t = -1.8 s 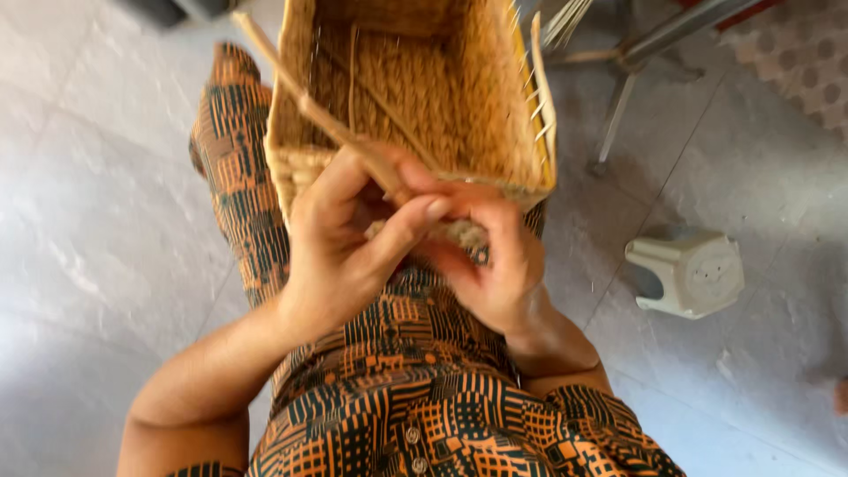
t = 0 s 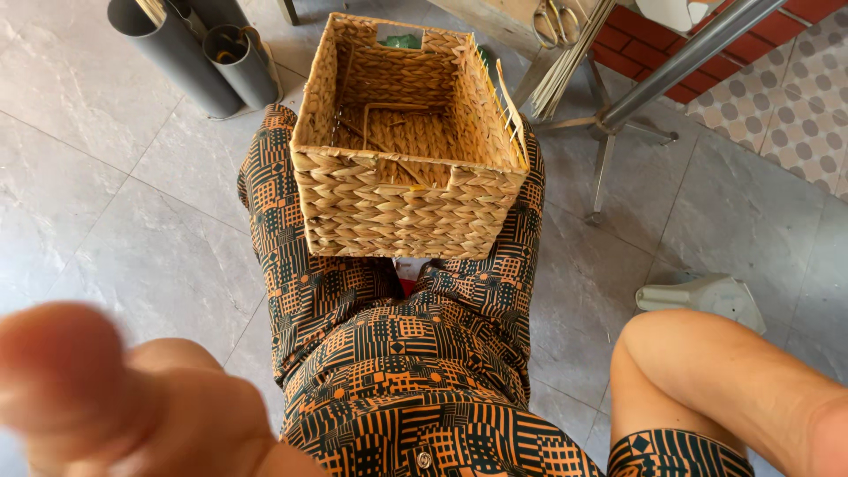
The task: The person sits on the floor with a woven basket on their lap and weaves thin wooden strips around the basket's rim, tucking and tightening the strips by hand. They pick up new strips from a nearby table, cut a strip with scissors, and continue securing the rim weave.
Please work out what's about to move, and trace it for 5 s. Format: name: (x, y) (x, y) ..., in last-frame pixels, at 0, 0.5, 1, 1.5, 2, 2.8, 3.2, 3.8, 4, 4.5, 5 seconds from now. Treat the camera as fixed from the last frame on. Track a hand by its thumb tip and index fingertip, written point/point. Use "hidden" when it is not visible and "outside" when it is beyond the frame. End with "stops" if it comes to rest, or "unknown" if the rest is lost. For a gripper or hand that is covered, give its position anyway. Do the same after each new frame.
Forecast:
woven rectangular basket: (408, 139) (408, 139) (408, 139) (408, 139) (422, 184) (431, 181) (424, 167) (424, 166) (422, 172) stops
flat tan weaving strip: hidden hidden (714, 317) (455, 328) (468, 301) (469, 268) (434, 259) (430, 255) stops

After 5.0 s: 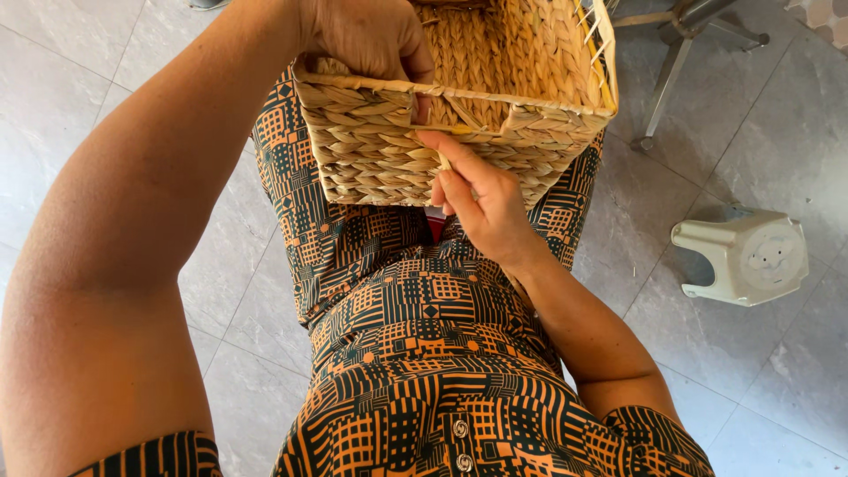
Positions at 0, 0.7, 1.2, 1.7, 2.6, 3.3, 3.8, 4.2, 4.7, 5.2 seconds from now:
woven rectangular basket: (454, 85) (444, 86) (448, 91) (456, 82) (484, 33) (593, 157) (681, 218) outside outside outside
flat tan weaving strip: (457, 183) (450, 190) (467, 192) (456, 195) (476, 191) (552, 228) (592, 259) (687, 215) (731, 159) (787, 158)
left hand: (415, 121)/(422, 121) (427, 123)/(418, 129) (406, 79)/(401, 76) (369, 39)/(374, 25) (393, 124)/(410, 78) (462, 176)/(479, 149) (527, 192)/(521, 186) (600, 164)/(598, 165) (656, 132)/(661, 124) (693, 98)/(717, 86)
right hand: (440, 175)/(427, 130) (427, 182)/(426, 133) (499, 52)/(497, 44) (424, 84)/(418, 76) (432, 68)/(424, 73) (473, 123)/(460, 120) (523, 161)/(506, 159) unknown

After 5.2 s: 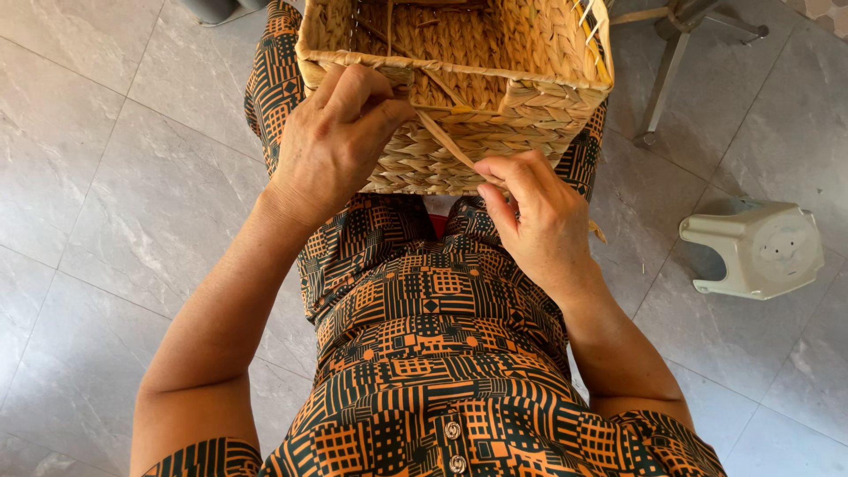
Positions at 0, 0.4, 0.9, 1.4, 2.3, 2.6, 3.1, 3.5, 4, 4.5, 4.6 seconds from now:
woven rectangular basket: (453, 77) (538, 46) (617, 16) outside outside outside outside outside outside outside outside
flat tan weaving strip: (504, 183) (551, 168) outside outside outside outside outside outside outside outside outside
left hand: (391, 122)/(402, 109) (488, 82)/(494, 69) (579, 46)/(567, 29) outside outside outside outside outside (403, 6)/outside outside outside
right hand: (484, 185)/(489, 168) (518, 181)/(515, 164) unknown

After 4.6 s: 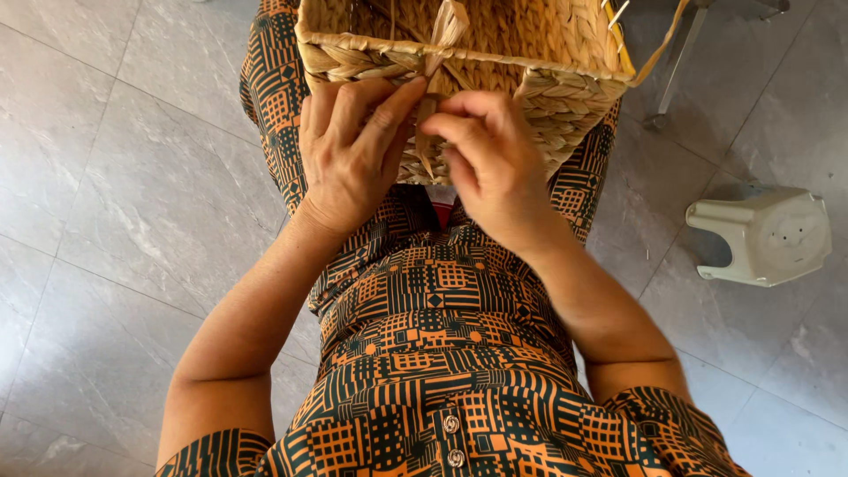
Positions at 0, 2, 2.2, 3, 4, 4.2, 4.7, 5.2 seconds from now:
woven rectangular basket: (461, 72) (456, 78) (456, 74) (452, 77) (450, 89) (455, 84) (454, 78) (451, 87)
flat tan weaving strip: (444, 40) (469, 104) (461, 103) hidden (440, 50) (445, 46) (431, 74) (482, 235)
left hand: (411, 119)/(418, 83) (425, 107)/(416, 93) (424, 108)/(415, 92) (423, 130)/(439, 103) (421, 141)/(439, 117) (425, 132)/(431, 105) (425, 105)/(422, 89) (419, 109)/(423, 90)
right hand: (447, 137)/(441, 122) (461, 63)/(468, 67) (444, 67)/(444, 58) unknown

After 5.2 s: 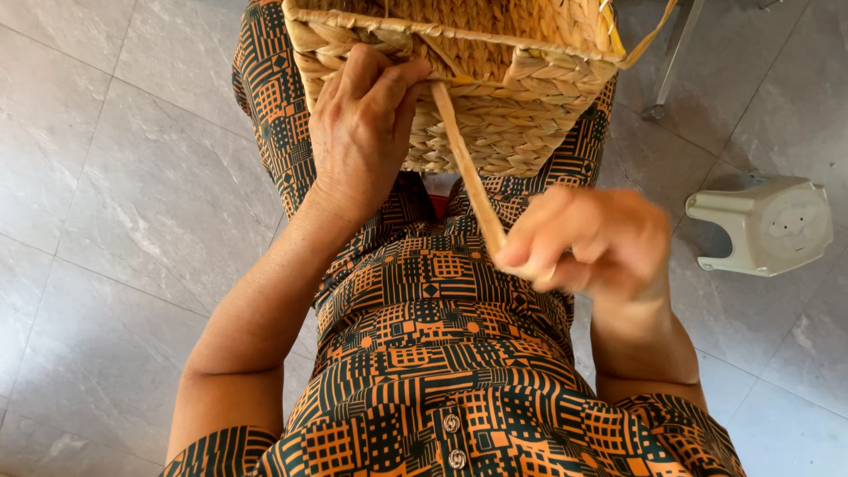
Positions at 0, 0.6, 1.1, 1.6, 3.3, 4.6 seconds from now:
woven rectangular basket: (450, 60) (454, 55) (453, 52) (451, 36) (450, 43) (441, 54)
flat tan weaving strip: (485, 215) (494, 202) outside outside hidden (458, 19)
left hand: (417, 84)/(420, 63) (422, 85)/(431, 66) (435, 66)/(429, 55) (429, 64)/(422, 50) (425, 100)/(432, 79) (432, 79)/(431, 58)
right hand: (536, 254)/(525, 244) (449, 170)/(442, 152) outside outside unknown

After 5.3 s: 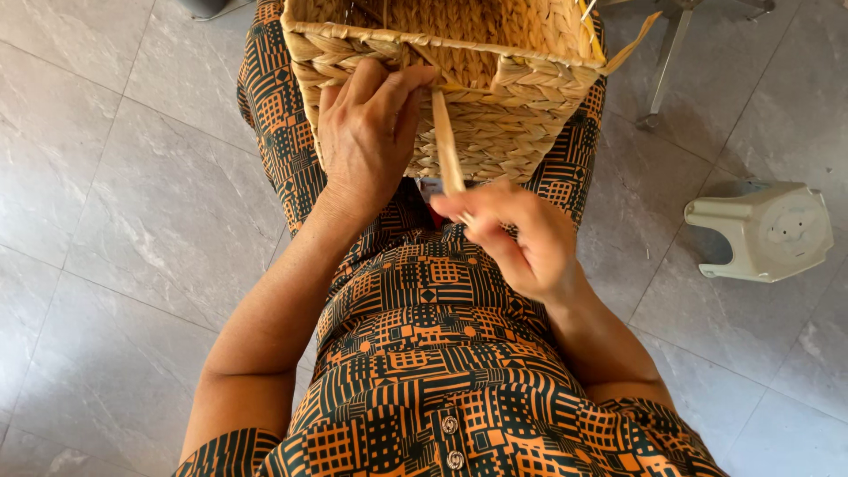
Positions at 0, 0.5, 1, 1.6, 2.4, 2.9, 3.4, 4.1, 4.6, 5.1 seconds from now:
flat tan weaving strip: (453, 186) (563, 95) (501, 13) (445, 69) (445, 50) (445, 37) (443, 36) (443, 104) (463, 158) (539, 133)
left hand: (420, 91)/(424, 71) (410, 106)/(431, 80) (424, 106)/(452, 56) (401, 103)/(418, 77) (414, 138)/(439, 101) (419, 126)/(434, 95) (418, 132)/(434, 106) (429, 148)/(447, 124) (418, 104)/(438, 66) (415, 108)/(447, 76)
right hand: (474, 225)/(481, 218) (674, 93)/(675, 102) (478, 28)/(459, 20) (460, 55)/(456, 64) unknown

